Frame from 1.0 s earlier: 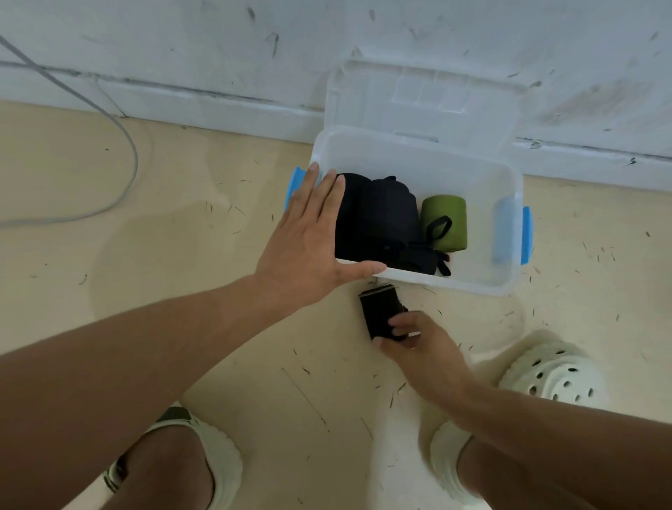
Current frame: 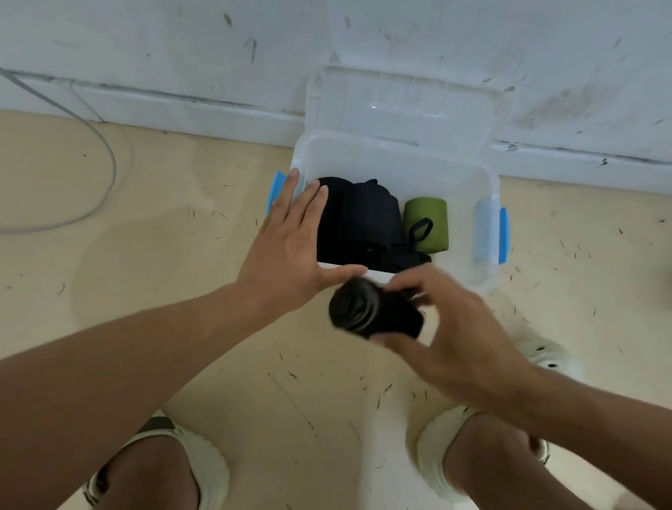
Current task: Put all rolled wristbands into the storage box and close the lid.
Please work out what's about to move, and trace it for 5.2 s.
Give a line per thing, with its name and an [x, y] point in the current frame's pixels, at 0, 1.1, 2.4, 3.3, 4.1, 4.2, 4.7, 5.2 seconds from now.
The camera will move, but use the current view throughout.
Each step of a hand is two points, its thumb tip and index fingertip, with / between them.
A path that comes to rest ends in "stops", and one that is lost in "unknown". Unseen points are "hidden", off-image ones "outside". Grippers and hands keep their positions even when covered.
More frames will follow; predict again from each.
black rolled wristband: [375, 310] [411, 230] hidden hidden hidden hidden hidden hidden
translucent lid with blue handle: [401, 110] [401, 110] [404, 200] [398, 209] [369, 161] stops
clear storage box with blue latches: [391, 210] [391, 210] [397, 226] [392, 231] [366, 186] stops
left hand: [368, 260]/[317, 183] [365, 260]/[319, 185] [299, 195]/[283, 172] [293, 209]/[276, 169] [268, 162]/[245, 145] [268, 161]/[251, 145] [268, 161]/[251, 139] [267, 161]/[250, 137]
right hand: [371, 337]/[383, 291] [435, 136]/[446, 89] [415, 274]/[422, 249] [487, 228]/[487, 238] [461, 168]/[471, 178] [460, 167]/[469, 177] stops

